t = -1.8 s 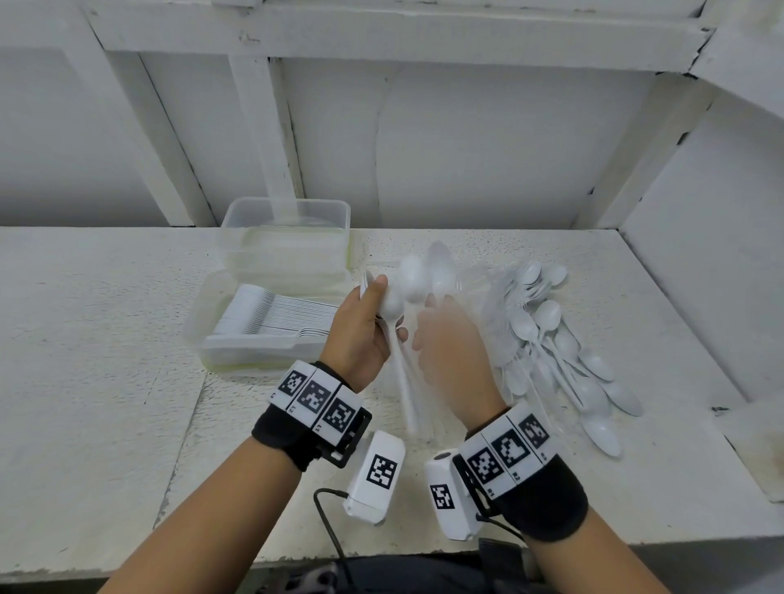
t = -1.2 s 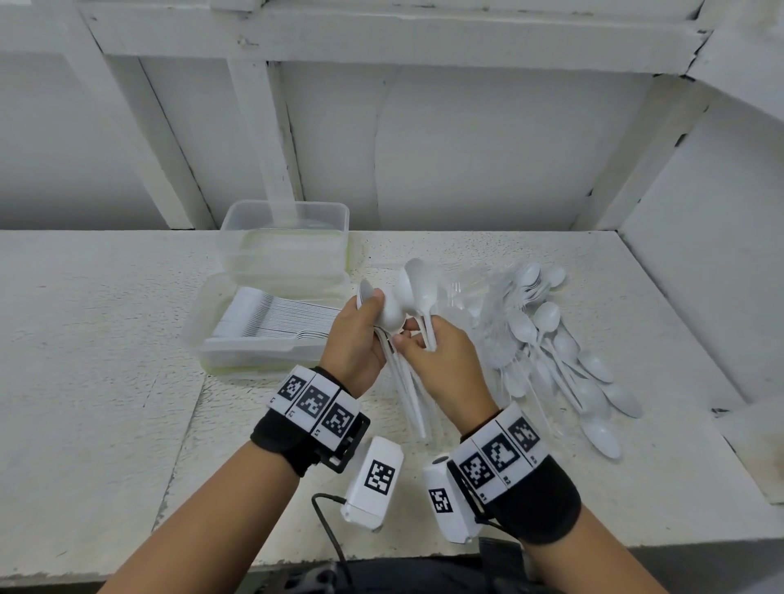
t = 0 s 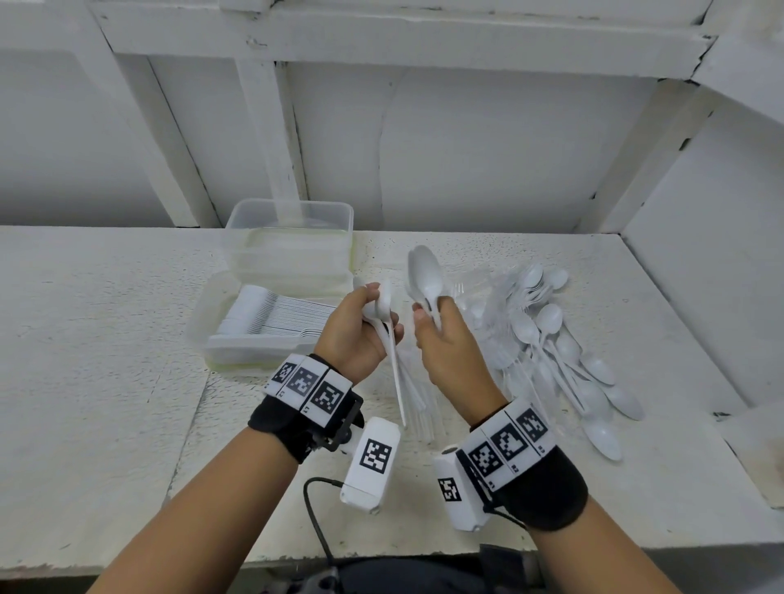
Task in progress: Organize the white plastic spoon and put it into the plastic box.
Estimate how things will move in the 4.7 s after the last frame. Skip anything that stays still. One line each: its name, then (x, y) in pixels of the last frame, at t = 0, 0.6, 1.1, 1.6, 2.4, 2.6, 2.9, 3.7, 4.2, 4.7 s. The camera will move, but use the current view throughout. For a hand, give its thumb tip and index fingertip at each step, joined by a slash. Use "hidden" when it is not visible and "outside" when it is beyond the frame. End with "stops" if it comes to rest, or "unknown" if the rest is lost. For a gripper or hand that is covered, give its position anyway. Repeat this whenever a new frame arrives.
stack of white plastic spoons: (391, 340) (400, 338) (393, 334) (392, 289) (330, 320) (313, 322) (264, 298) (260, 332) (279, 332) (279, 332)
left hand: (381, 292)/(384, 291) (402, 281)/(415, 300) (384, 267)/(389, 285) (398, 293)/(414, 302) (329, 319)/(325, 335) (309, 322)/(309, 326) (208, 264)/(208, 258) (197, 296)/(207, 283) (229, 266)/(236, 257) (471, 313)/(476, 314)
right hand: (416, 306)/(410, 313) (408, 323)/(408, 328) (396, 332)/(391, 327) (400, 310)/(387, 322) (336, 325)/(321, 300) (320, 324)/(309, 310) (296, 298)/(289, 289) (291, 324)/(295, 331) (321, 277)/(317, 286) (500, 332)/(486, 333)

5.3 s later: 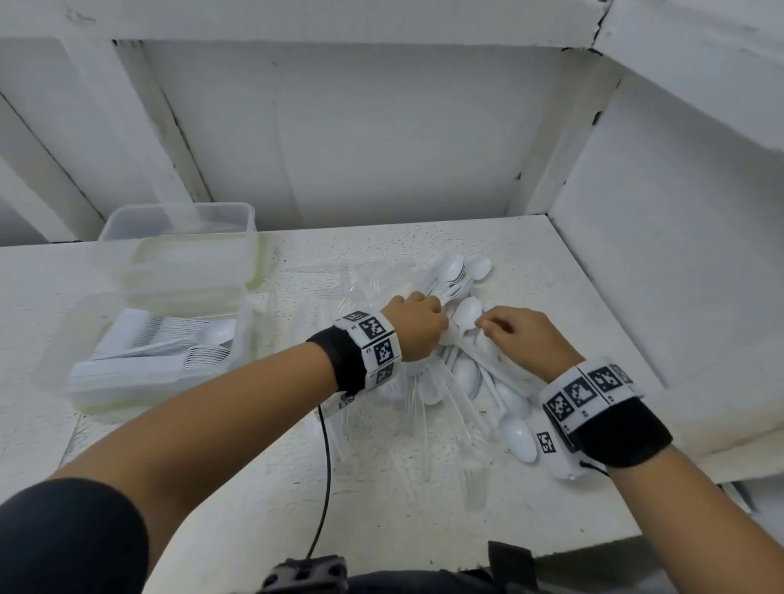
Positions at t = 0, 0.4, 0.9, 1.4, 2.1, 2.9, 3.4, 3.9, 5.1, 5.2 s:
bunch of white plastic spoons: hidden hidden hidden hidden (485, 275) (532, 244) (517, 265) (483, 252) (521, 236) (520, 240)
few white plastic spoons: hidden hidden hidden hidden (379, 256) (452, 273) (455, 294) (423, 234) (452, 282) (454, 282)
left hand: (436, 332)/(441, 322) (421, 346)/(429, 341) (402, 347)/(411, 349) (427, 323)/(411, 314) (380, 234)/(377, 235) (451, 285)/(441, 287) (450, 304)/(444, 304) (431, 244)/(429, 251) (443, 295)/(433, 290) (446, 296)/(433, 292)
right hand: (483, 321)/(477, 329) (470, 314)/(481, 301) (486, 289)/(488, 291) (491, 302)/(493, 306) (464, 288)/(490, 289) (526, 216)/(536, 211) (497, 234)/(507, 241) (468, 254)/(483, 260) (505, 234)/(507, 229) (503, 240)/(505, 233)

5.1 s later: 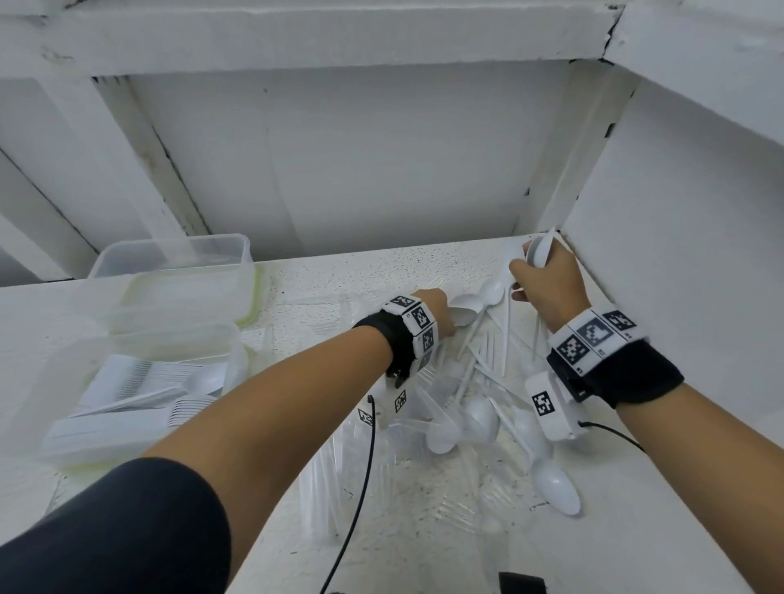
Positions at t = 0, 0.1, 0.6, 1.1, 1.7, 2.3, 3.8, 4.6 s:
bunch of white plastic spoons: (534, 263) (534, 267) (532, 282) (533, 274) (458, 303) (425, 318) (423, 341) (368, 366)
few white plastic spoons: (461, 311) (462, 313) (467, 314) (449, 256) (364, 308) (351, 348) (353, 371) hidden
left hand: (451, 325)/(440, 321) (454, 327)/(440, 324) (451, 326)/(445, 327) (459, 258)/(460, 259) (394, 298)/(396, 307) (365, 303)/(385, 323) (379, 301)/(375, 320) (372, 303)/(390, 321)
right hand: (517, 260)/(518, 256) (515, 267)/(517, 260) (514, 274)/(515, 269) (515, 245)/(518, 249) (440, 274)/(442, 274) (402, 292)/(409, 297) (408, 289)/(391, 289) (380, 283)/(375, 278)

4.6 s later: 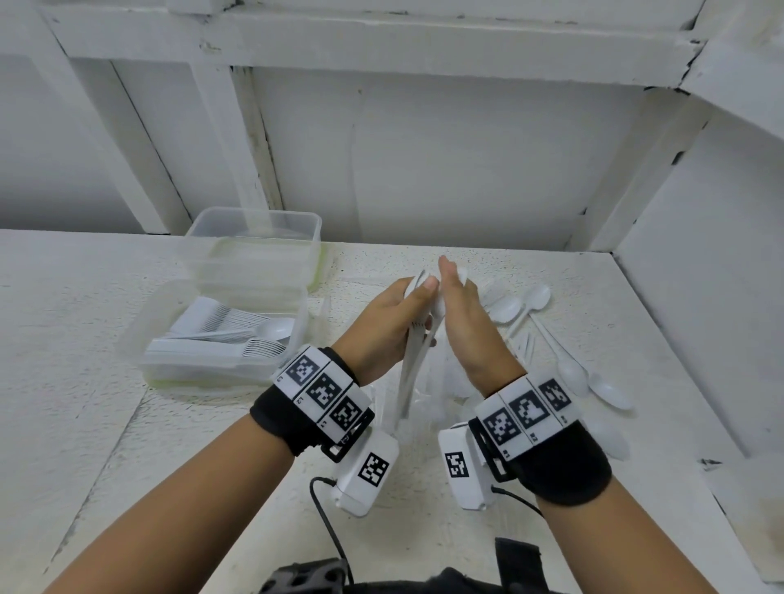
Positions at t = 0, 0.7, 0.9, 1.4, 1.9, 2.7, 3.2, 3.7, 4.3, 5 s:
bunch of white plastic spoons: (423, 331) (387, 358) (359, 369) (334, 332) (275, 353) (237, 271) (217, 320) (202, 342) (216, 344) (216, 344)
left hand: (437, 273)/(448, 294) (413, 288)/(421, 287) (392, 299)/(402, 298) (325, 350)/(326, 356) (286, 361)/(293, 346) (233, 329)/(249, 337) (196, 316)/(208, 320) (140, 311)/(150, 295) (148, 287)/(152, 270) (491, 404)/(499, 395)
right hand: (447, 256)/(437, 258) (412, 308)/(396, 274) (390, 310)/(379, 303) (366, 318)/(363, 298) (294, 357)/(296, 350) (270, 284)/(273, 272) (243, 327)/(245, 321) (243, 331)/(241, 341) (251, 294)/(249, 292) (590, 443)/(588, 430)

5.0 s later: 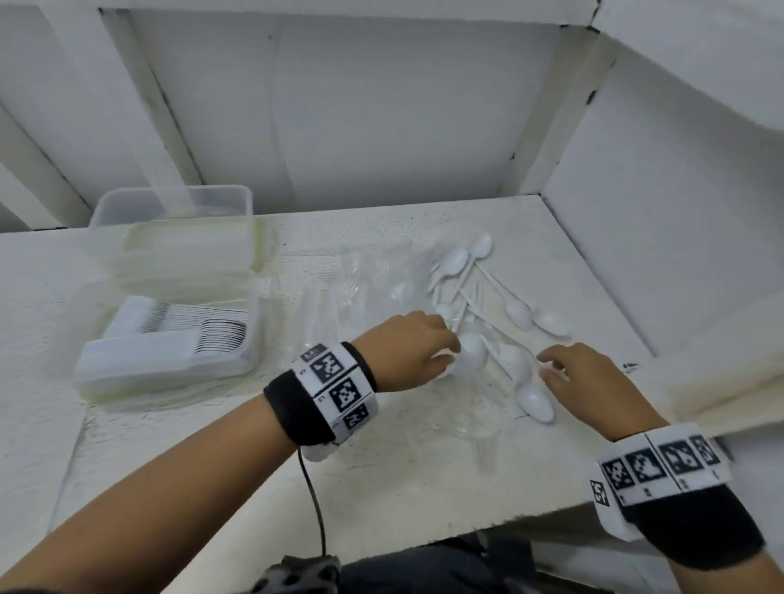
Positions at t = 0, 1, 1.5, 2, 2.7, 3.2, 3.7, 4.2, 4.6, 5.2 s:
handful of white plastic spoons: hidden (567, 277) (555, 288) (557, 305) (518, 359) (557, 298) (529, 330) (539, 339) (538, 325) (535, 299)
small bunch of white plastic spoons: hidden hidden hidden hidden (437, 254) (432, 247) (458, 295) (470, 303) (450, 257) (387, 257)
left hand: (454, 354)/(460, 343) (468, 350)/(480, 333) (484, 367)/(481, 330) (485, 338)/(489, 342) (441, 230)/(447, 237) (439, 249)/(439, 244) (449, 306)/(441, 304) (458, 313)/(450, 308) (470, 277)/(464, 274) (408, 248)/(406, 250)
right hand: (540, 370)/(537, 359) (574, 263)/(580, 257) (563, 265)/(560, 265) (570, 275)/(561, 286) (517, 371)/(532, 375) (542, 272)/(546, 282) (529, 293)/(538, 310) (524, 313)/(531, 327) (515, 305)/(510, 304) (510, 290)/(514, 291)

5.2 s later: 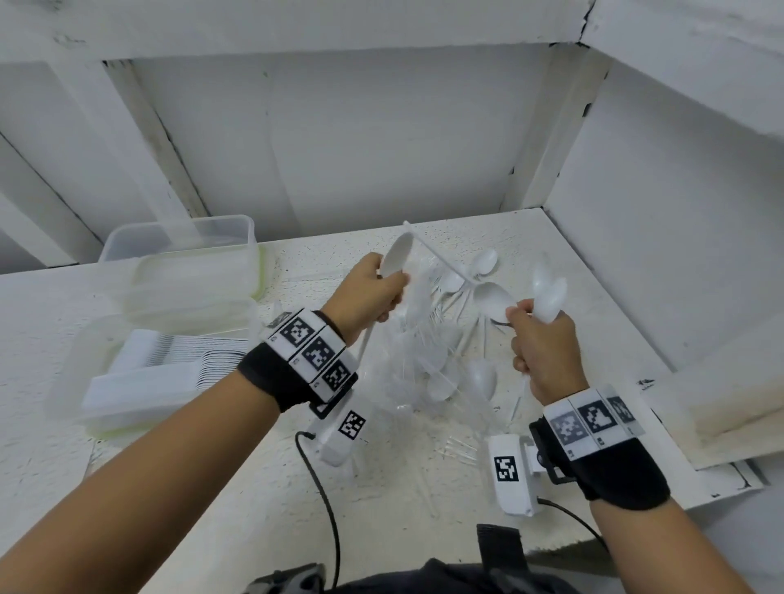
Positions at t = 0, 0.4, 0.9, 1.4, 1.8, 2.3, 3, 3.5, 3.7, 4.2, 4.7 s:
handful of white plastic spoons: (539, 318) (503, 289) (492, 289) (483, 360) (509, 336) (531, 295) (538, 305) (544, 290) (477, 301) (395, 305) (339, 351)
small bunch of white plastic spoons: (385, 282) (432, 299) (393, 336) (404, 289) (463, 290) (491, 335) (503, 346) (439, 273) (373, 264) (280, 303) (270, 408)
left hand: (405, 272)/(403, 273) (433, 296)/(438, 308) (421, 328)/(418, 334) (418, 299)/(413, 320) (462, 310)/(446, 316) (478, 358)/(468, 351) (488, 370)/(474, 361) (462, 294)/(458, 298) (416, 265)/(420, 269) (293, 289)/(302, 306) (298, 389)/(317, 408)
right hand: (513, 309)/(516, 311) (469, 295)/(471, 297) (466, 296)/(465, 302) (490, 362)/(489, 358) (524, 347)/(511, 330) (519, 300)/(524, 308) (526, 313)/(527, 319) (527, 292)/(524, 305) (446, 298)/(455, 324) (366, 314)/(376, 327) (322, 363)/(319, 353)

